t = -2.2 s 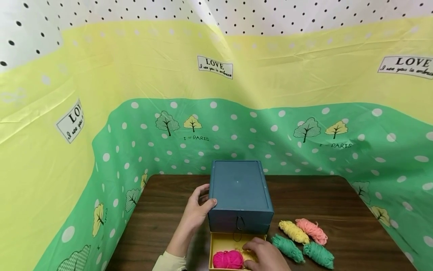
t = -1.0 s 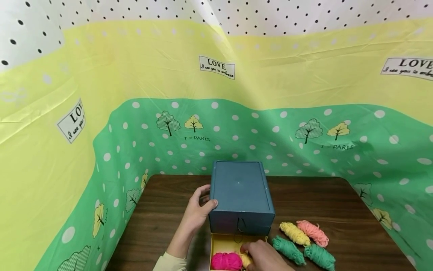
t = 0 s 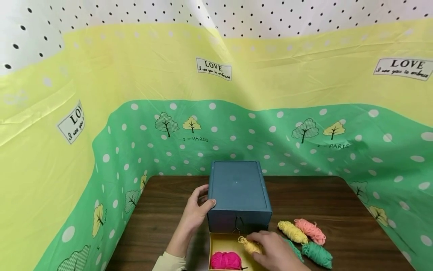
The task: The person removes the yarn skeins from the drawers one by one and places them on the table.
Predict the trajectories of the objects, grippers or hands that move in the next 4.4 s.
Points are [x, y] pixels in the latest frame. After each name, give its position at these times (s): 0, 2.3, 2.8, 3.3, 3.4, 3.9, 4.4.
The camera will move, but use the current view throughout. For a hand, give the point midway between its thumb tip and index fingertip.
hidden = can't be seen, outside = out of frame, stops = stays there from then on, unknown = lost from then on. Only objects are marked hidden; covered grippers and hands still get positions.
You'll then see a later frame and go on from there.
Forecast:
yellow yarn skein: [253, 248] hidden hidden hidden [284, 264] stops

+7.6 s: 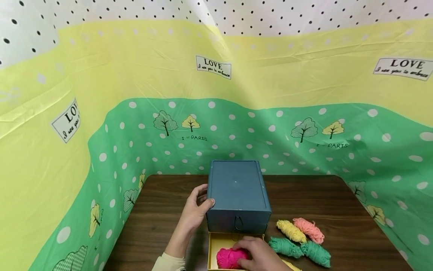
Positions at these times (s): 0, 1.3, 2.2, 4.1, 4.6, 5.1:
hot pink yarn skein: [232, 258] [250, 249] [273, 245] hidden hidden [318, 267]
right hand: [240, 260] [260, 251] [286, 248] unknown

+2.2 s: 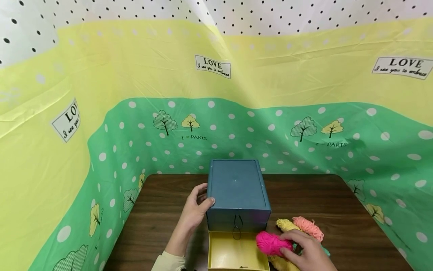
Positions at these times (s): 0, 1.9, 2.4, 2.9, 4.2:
hot pink yarn skein: [273, 244] hidden hidden [315, 263] [315, 263]

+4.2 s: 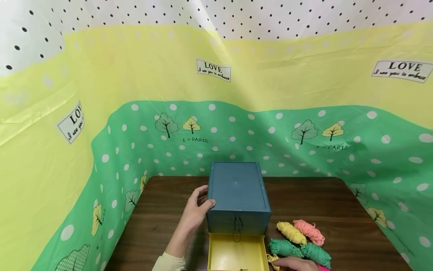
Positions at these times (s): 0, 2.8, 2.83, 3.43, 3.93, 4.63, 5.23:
yellow plastic drawer: [237, 252] [237, 252] [237, 252] [237, 249] [237, 246] [237, 240] hidden

